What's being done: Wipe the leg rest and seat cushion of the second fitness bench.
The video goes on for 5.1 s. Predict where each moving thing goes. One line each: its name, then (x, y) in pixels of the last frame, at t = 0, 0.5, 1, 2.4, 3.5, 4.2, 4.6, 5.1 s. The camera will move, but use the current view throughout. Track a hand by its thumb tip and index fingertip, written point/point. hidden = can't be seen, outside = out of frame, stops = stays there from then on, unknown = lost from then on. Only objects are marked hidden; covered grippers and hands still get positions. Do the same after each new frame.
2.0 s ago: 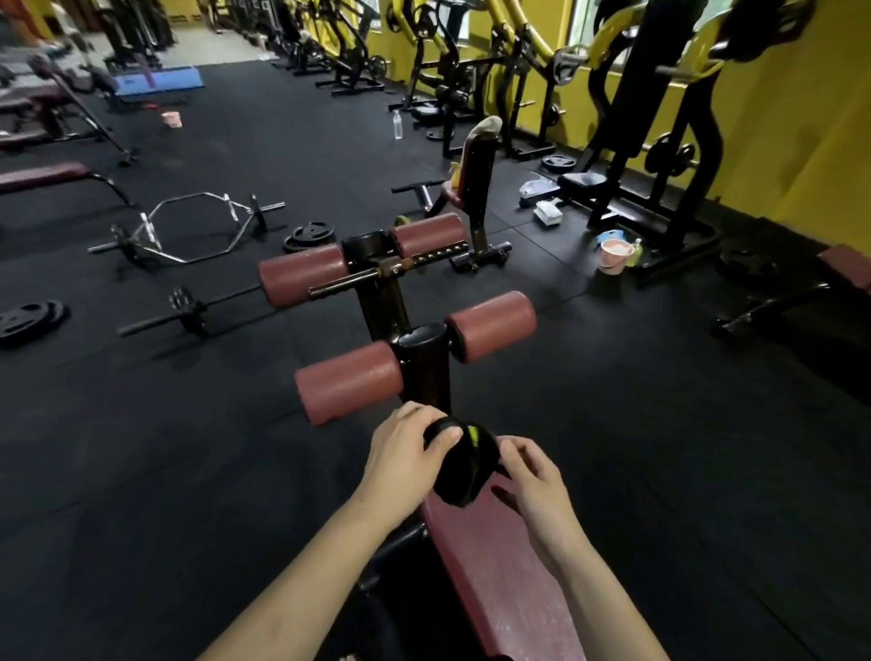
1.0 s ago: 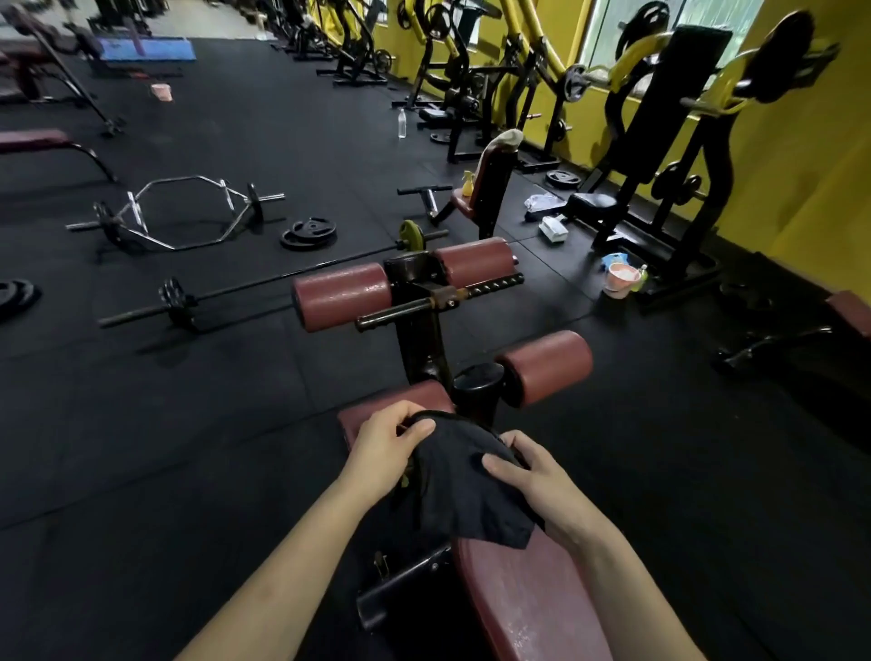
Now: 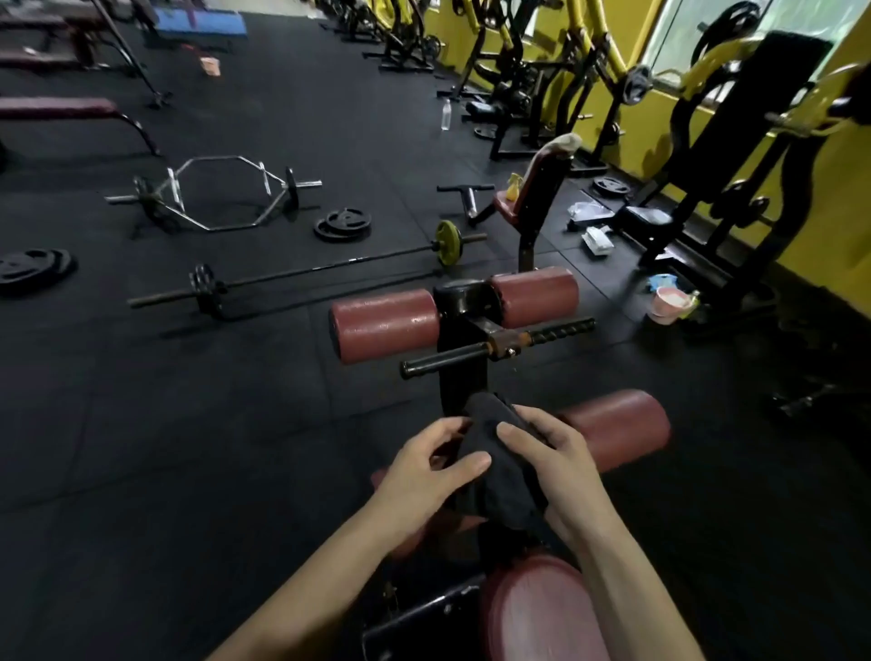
dark gray cleaning cloth: (498, 461) (459, 392) (413, 293) (350, 290) (415, 282) (355, 294) (387, 282) (391, 287)
left hand: (490, 454)/(480, 420) (443, 372)/(436, 357) (358, 307)/(355, 296) (337, 335)/(328, 303) (334, 298)/(349, 294) (338, 300)/(350, 305) (333, 299)/(346, 303) (332, 296)/(346, 296)
right hand: (502, 426)/(495, 411) (481, 366)/(461, 361) (412, 282)/(419, 274) (346, 302)/(359, 289) (408, 286)/(427, 279) (347, 301)/(369, 290) (379, 285)/(399, 277) (383, 291)/(404, 286)

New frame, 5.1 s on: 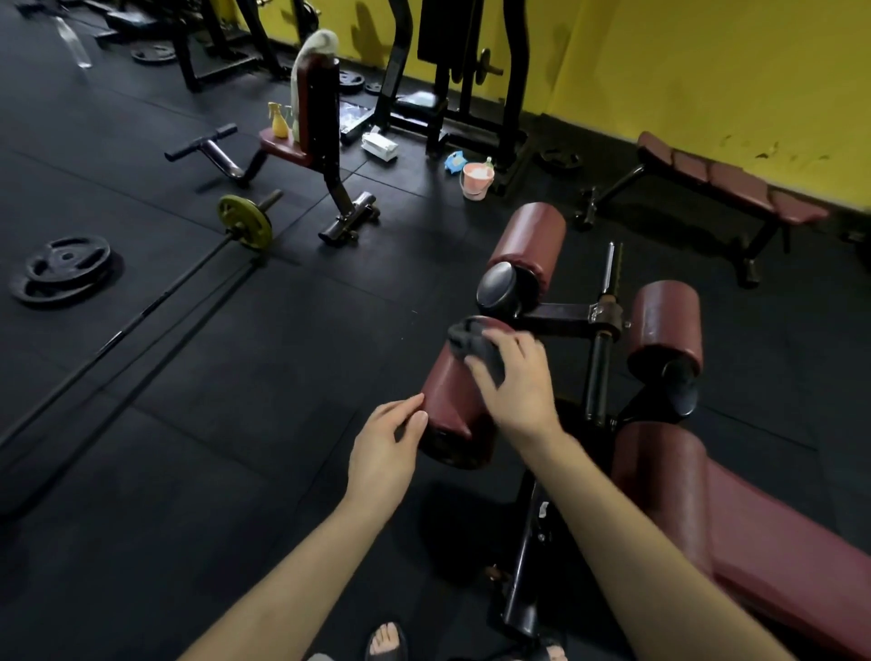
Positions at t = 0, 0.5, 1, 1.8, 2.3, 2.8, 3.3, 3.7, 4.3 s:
dark gray cleaning cloth: (475, 345) (472, 344) (493, 333) (470, 387) (472, 396) (468, 399) (457, 401) (485, 344) (472, 377)
left hand: (420, 411)/(425, 395) (420, 401)/(430, 407) (412, 400)/(424, 393) (418, 401)/(424, 390) (425, 404)/(425, 390) (418, 405)/(423, 393) (407, 407)/(418, 400) (415, 405)/(424, 410) (419, 405)/(432, 417)
right hand: (473, 357)/(488, 333) (467, 355)/(482, 331) (486, 346)/(503, 324) (468, 400)/(481, 374) (469, 415)/(481, 388) (466, 418)/(478, 390) (457, 419)/(470, 390) (478, 357)/(491, 335) (469, 392)/(485, 365)

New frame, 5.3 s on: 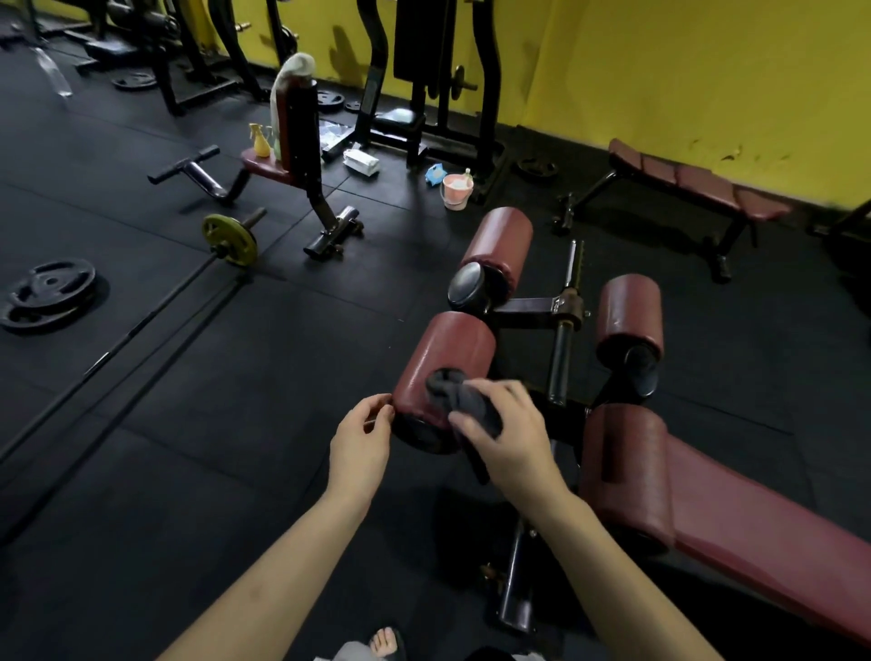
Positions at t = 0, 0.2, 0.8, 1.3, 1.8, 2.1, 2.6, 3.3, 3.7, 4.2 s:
dark gray cleaning cloth: (461, 401) (440, 344) (552, 427) (691, 421) (641, 470) (634, 429) (635, 425) (655, 498) (651, 425) (660, 418)
left hand: (388, 406)/(398, 398) (385, 420)/(394, 397) (445, 432)/(456, 411) (621, 495)/(606, 478) (602, 507)/(606, 495) (608, 508)/(598, 491) (603, 514)/(603, 493) (607, 506)/(605, 487) (617, 498)/(590, 486) (626, 503)/(598, 484)
right hand: (454, 415)/(467, 386) (440, 356)/(449, 332) (543, 439)/(542, 410) (686, 421)/(684, 400) (653, 489)/(638, 464) (634, 438)/(632, 415) (633, 429)/(633, 408) (662, 520)/(658, 486) (653, 435)/(656, 415) (660, 427)/(666, 409)

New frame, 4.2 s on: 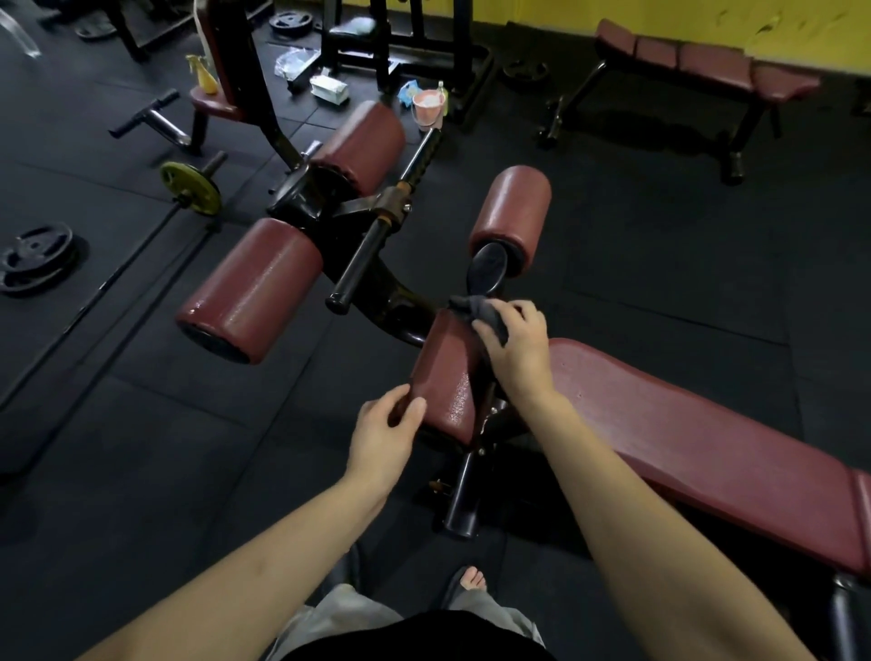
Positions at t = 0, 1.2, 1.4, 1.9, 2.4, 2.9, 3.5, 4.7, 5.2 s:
dark gray cleaning cloth: (480, 315) (454, 338) (439, 402) (431, 404) (448, 398) (458, 371) (453, 395) (457, 400) (452, 392)
right hand: (477, 324)/(489, 304) (452, 351)/(461, 326) (446, 424)/(449, 387) (436, 425)/(437, 389) (448, 420)/(454, 386) (458, 394)/(467, 365) (457, 419)/(465, 387) (459, 427)/(467, 394) (454, 416)/(462, 384)

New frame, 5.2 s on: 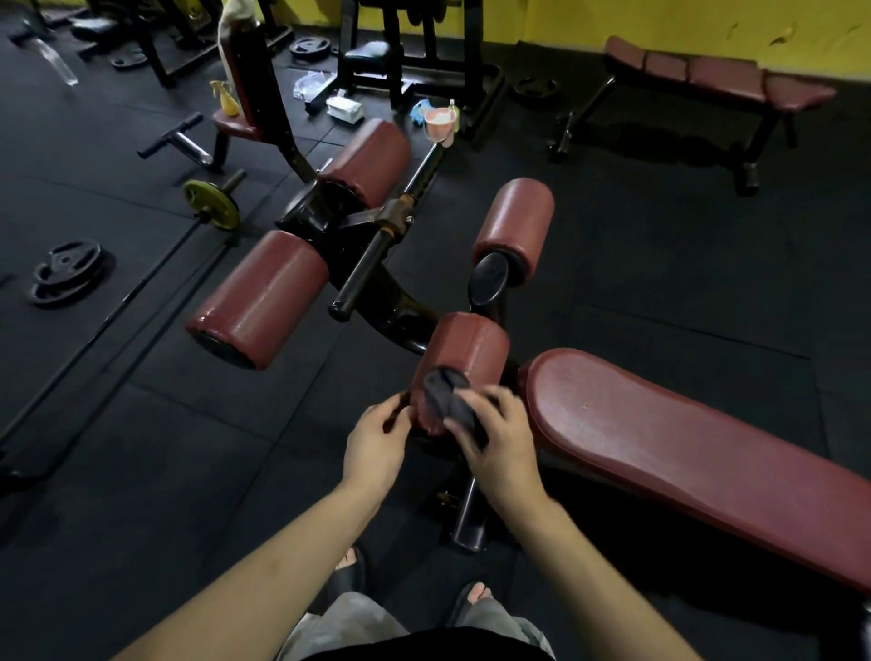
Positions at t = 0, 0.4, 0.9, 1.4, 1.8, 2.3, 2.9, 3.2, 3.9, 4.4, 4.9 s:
dark gray cleaning cloth: (450, 398) (487, 320) (463, 399) (528, 322) (540, 212) (509, 178) (518, 178) (513, 228) (535, 175) (526, 184) (526, 183)
left hand: (407, 407)/(410, 391) (404, 403)/(406, 388) (404, 401)/(404, 388) (448, 315)/(459, 305) (489, 238)/(489, 229) (490, 244)/(477, 231) (488, 243)/(476, 230) (488, 234)/(478, 228) (495, 231)/(484, 231) (480, 242)/(480, 236) (482, 239)/(480, 232)
right hand: (452, 421)/(460, 390) (484, 326)/(495, 311) (459, 415)/(463, 391) (523, 316)/(530, 301) (539, 214)/(546, 197) (512, 176)/(514, 170) (523, 174)/(526, 169) (518, 242)/(521, 220) (540, 171)/(542, 165) (531, 177)/(534, 171) (531, 185)/(534, 172)

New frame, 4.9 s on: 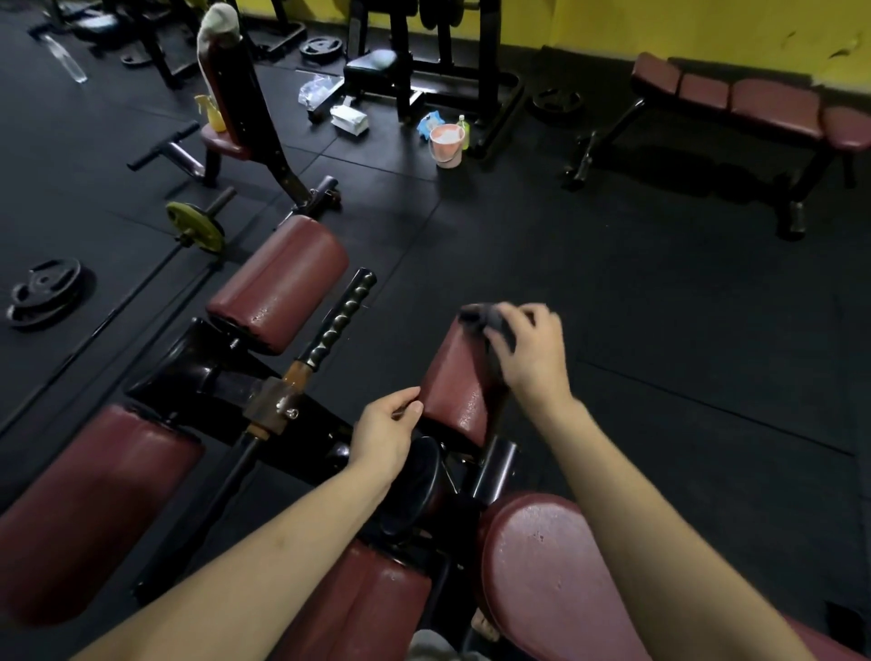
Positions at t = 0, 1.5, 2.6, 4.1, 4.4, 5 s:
dark gray cleaning cloth: (485, 323) (473, 374) (480, 350) (461, 396) (492, 320) (500, 323)
left hand: (417, 403)/(419, 386) (426, 409)/(420, 387) (419, 403)/(417, 386) (415, 397)/(427, 379) (432, 397)/(426, 376) (439, 399)/(424, 374)
right hand: (491, 328)/(498, 308) (480, 381)/(485, 356) (487, 355)/(492, 332) (469, 417)/(467, 388) (493, 329)/(499, 309) (499, 332)/(508, 314)

